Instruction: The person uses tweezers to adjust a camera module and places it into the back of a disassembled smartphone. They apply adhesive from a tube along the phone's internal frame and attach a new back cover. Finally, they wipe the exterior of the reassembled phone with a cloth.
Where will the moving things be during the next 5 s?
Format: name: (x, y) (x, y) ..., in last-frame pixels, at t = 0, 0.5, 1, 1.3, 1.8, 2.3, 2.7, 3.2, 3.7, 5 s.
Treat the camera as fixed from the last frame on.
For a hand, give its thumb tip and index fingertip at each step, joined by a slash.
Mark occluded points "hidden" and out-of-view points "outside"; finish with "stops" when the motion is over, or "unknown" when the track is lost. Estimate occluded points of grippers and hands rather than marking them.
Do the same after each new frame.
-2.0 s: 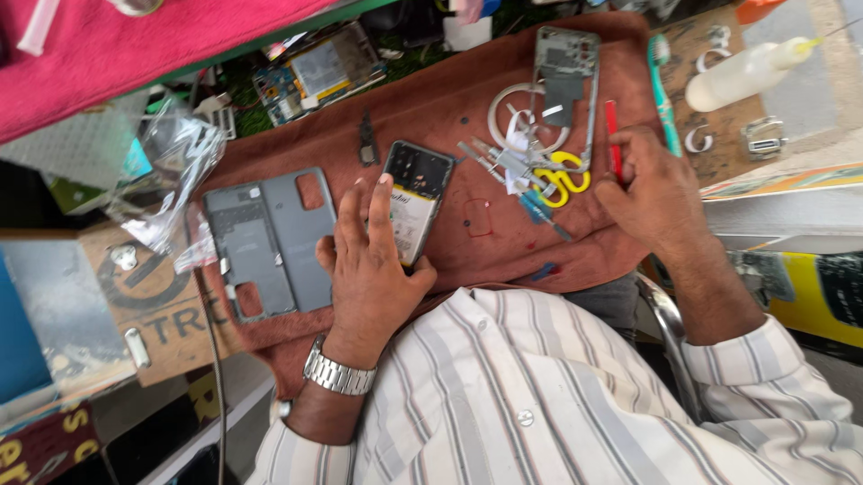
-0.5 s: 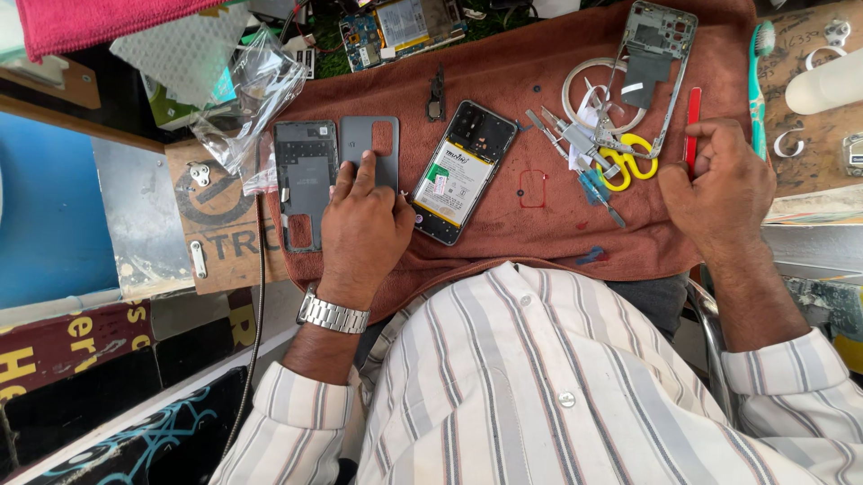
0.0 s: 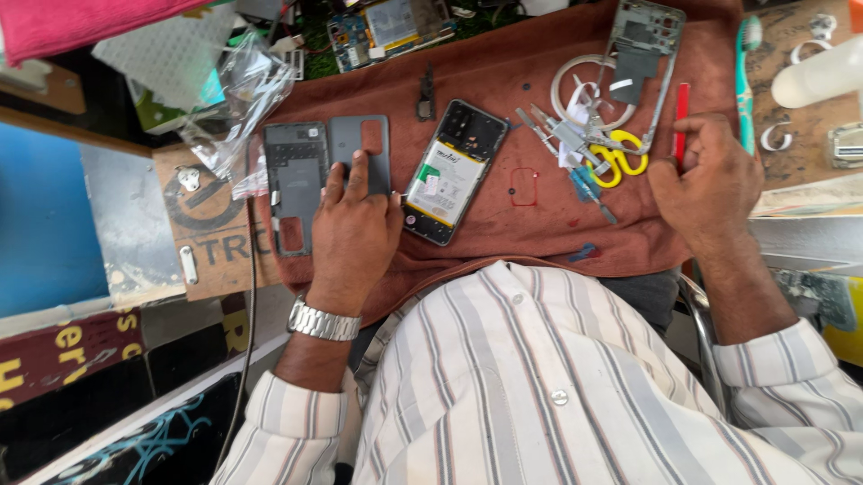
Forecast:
open smartphone with exposed battery: (453, 172) (453, 172) (453, 172) (453, 172) (453, 172) (453, 172) (453, 172) (453, 172) (468, 165) (482, 248)
black and red glue tube: hidden hidden hidden hidden (621, 142) (600, 275) (578, 305) (666, 178) (667, 163) (707, 175)
small black glue cap: hidden hidden hidden hidden (503, 132) (443, 200) (430, 184) (377, 113) (386, 113) (386, 113)
left hand: (399, 201)/(381, 212) (391, 130)/(372, 119) outside (377, 30)/outside (474, 136)/(465, 120) (479, 190)/(501, 231) (460, 154)/(462, 197) (457, 169)/(420, 135) (479, 180)/(461, 148) (401, 175)/(538, 179)
right hand: (669, 163)/(682, 140) (672, 157)/(689, 129) outside outside (585, 152)/(589, 139) (512, 261)/(539, 224) (512, 270)/(516, 254) (673, 181)/(637, 196) (677, 170)/(648, 102) (730, 189)/(661, 131)

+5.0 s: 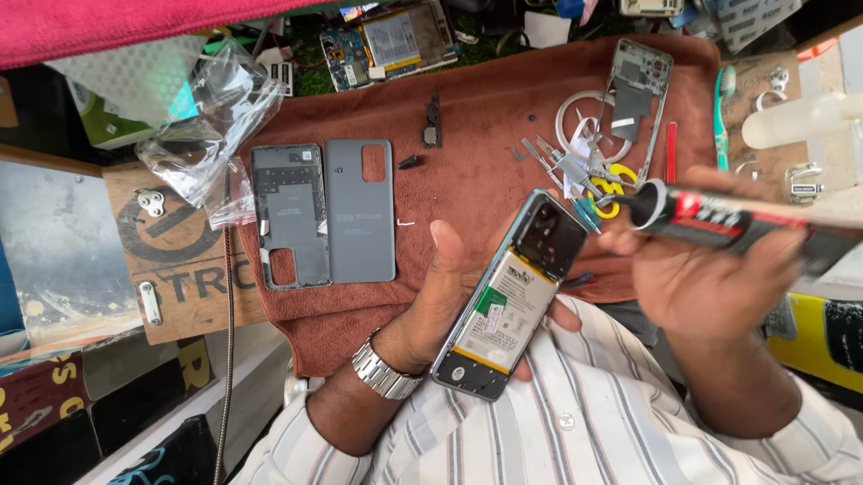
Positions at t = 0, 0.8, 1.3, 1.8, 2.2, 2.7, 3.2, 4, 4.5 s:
black and red glue tube: (748, 226) (699, 285) (693, 287) (689, 293) (690, 297) (686, 301) (682, 309) (671, 313) (650, 326)
left hand: (429, 226)/(560, 219) (436, 272)/(536, 203) (440, 272)/(533, 205) (444, 268)/(535, 203) (447, 262)/(538, 203) (448, 261)/(538, 201) (451, 259)/(538, 202) (446, 253)/(539, 198) (443, 249)/(531, 196)
right hand: (777, 244)/(695, 178) (640, 287)/(653, 219) (626, 289)/(637, 229) (621, 290)/(632, 227) (622, 293)/(626, 231) (623, 294)/(627, 234) (616, 299)/(619, 237) (605, 308)/(607, 247) (593, 316)/(595, 258)

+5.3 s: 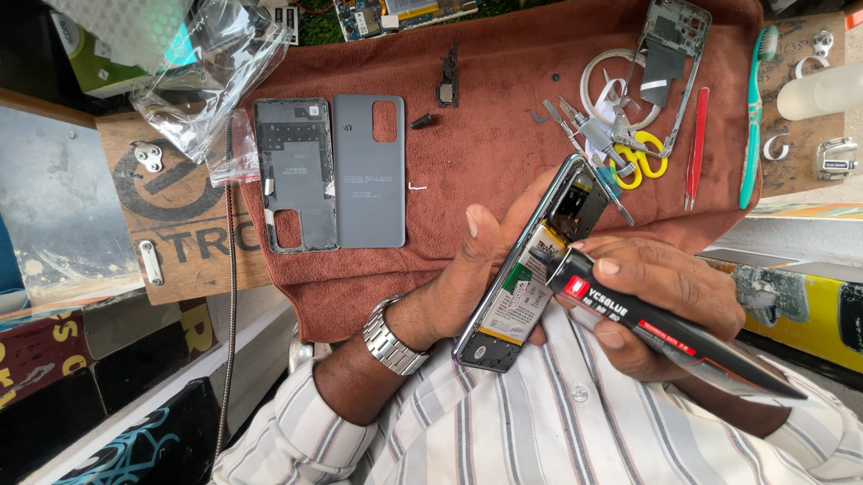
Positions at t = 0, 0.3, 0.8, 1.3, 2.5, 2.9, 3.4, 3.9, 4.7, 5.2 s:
open smartphone with exposed battery: (530, 265) (528, 262) (527, 251) (523, 244) (526, 230) (526, 232) (476, 166) (631, 143) (536, 198) (541, 218)
black and red glue tube: (667, 331) (656, 342) (645, 346) (636, 356) (616, 386) (622, 372) (646, 194) (855, 85) (736, 217) (682, 231)
left hand: (464, 214)/(561, 165) (461, 210)/(563, 161) (450, 201)/(557, 153) (453, 192)/(556, 143) (451, 180)/(552, 134) (451, 180)/(555, 130) (383, 151)/(472, 82) (394, 191)/(549, 115) (414, 154)/(563, 138) (432, 159)/(560, 190)
right hand: (603, 317)/(608, 261) (594, 330)/(599, 268) (580, 337)/(581, 277) (571, 347)/(565, 287) (554, 383)/(539, 330) (558, 371)/(552, 313) (645, 196)/(611, 141) outside/(816, 51) (724, 227)/(677, 154) (627, 237)/(612, 161)

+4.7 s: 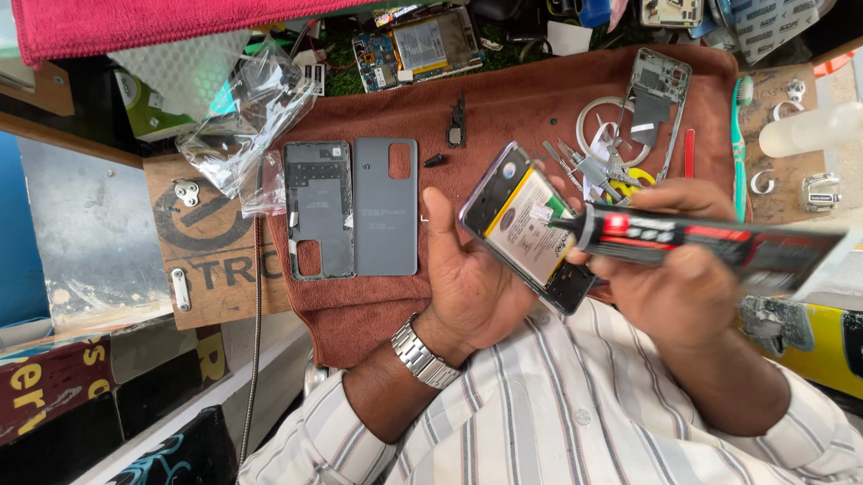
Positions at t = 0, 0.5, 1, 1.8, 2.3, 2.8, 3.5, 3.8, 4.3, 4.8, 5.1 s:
open smartphone with exposed battery: (531, 229) (536, 246) (535, 247) (533, 243) (531, 241) (530, 238) (530, 236) (533, 234) (533, 229) stops
black and red glue tube: (704, 242) (657, 254) (659, 248) (651, 252) (638, 261) (644, 255) (629, 273) (641, 263) (623, 278) (618, 285) (619, 288)
left hand: (424, 192)/(553, 178) (439, 196)/(551, 221) (437, 197)/(556, 230) (437, 196)/(553, 215) (438, 196)/(549, 218) (438, 193)/(550, 221) (441, 190)/(560, 197) (447, 188)/(564, 204) (448, 188)/(561, 199) stops
right hand: (693, 251)/(650, 191) (610, 259)/(595, 196) (614, 248)/(599, 189) (603, 255)/(587, 200) (587, 261)/(572, 206) (599, 259)/(580, 199) (579, 274)/(565, 212) (589, 273)/(575, 209) (571, 285)/(564, 224) (563, 291)/(559, 227) (566, 298)/(558, 237)

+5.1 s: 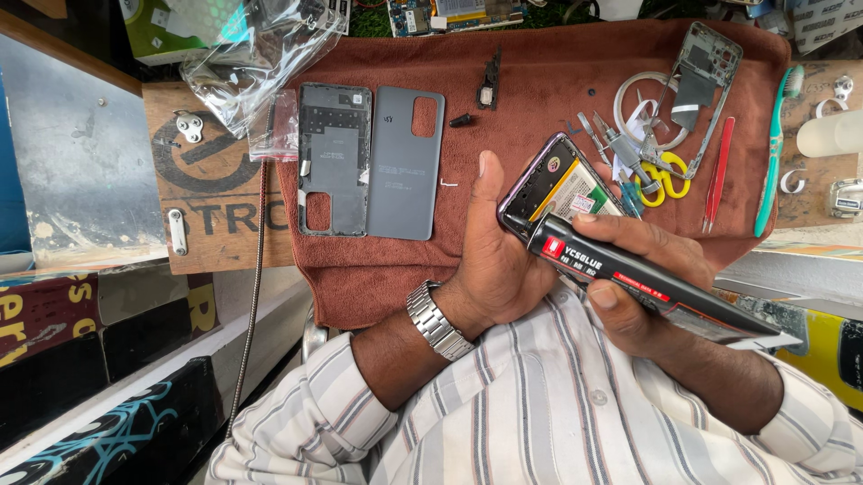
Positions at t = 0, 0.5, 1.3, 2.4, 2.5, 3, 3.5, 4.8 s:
open smartphone with exposed battery: (565, 212) (547, 194) (578, 239) stops
black and red glue tube: (655, 283) (806, 224) (802, 235) (802, 248) (798, 251) (791, 255) (775, 267) (754, 284)
left hand: (474, 156)/(598, 178) (485, 156)/(577, 161) (551, 201)/(618, 229) (547, 204)/(609, 237) (546, 204)/(609, 235) (544, 205)/(605, 238) (543, 203)/(603, 241) (526, 183)/(612, 223)
right hand: (596, 289)/(592, 224) (804, 235)/(767, 177) (759, 223)/(742, 167) (743, 234)/(730, 176) (740, 237)/(730, 175) (735, 245)/(722, 180) (712, 252)/(703, 186) (693, 277)/(673, 207)

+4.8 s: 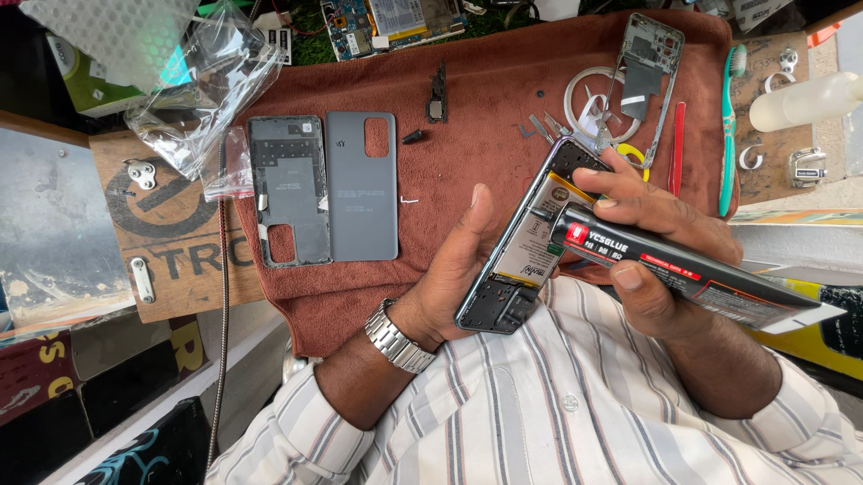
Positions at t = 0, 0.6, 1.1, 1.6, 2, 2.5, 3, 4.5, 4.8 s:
black and red glue tube: (688, 269) (688, 265) (686, 263) (673, 273) (666, 280) (653, 288) (627, 312) (615, 316) (615, 317)
left hand: (473, 189)/(567, 218) (472, 189)/(565, 220) (470, 187)/(567, 214) (469, 187)/(567, 215) (469, 186)/(565, 207) (473, 182)/(571, 205) (463, 175)/(568, 202) stops
right hand: (629, 269)/(609, 201) (625, 265)/(606, 200) (619, 266)/(603, 202) (606, 276)/(591, 213) (598, 287)/(584, 227) (587, 297)/(572, 237) (580, 311)/(582, 239) (558, 321)/(543, 263) (558, 319)/(544, 264)

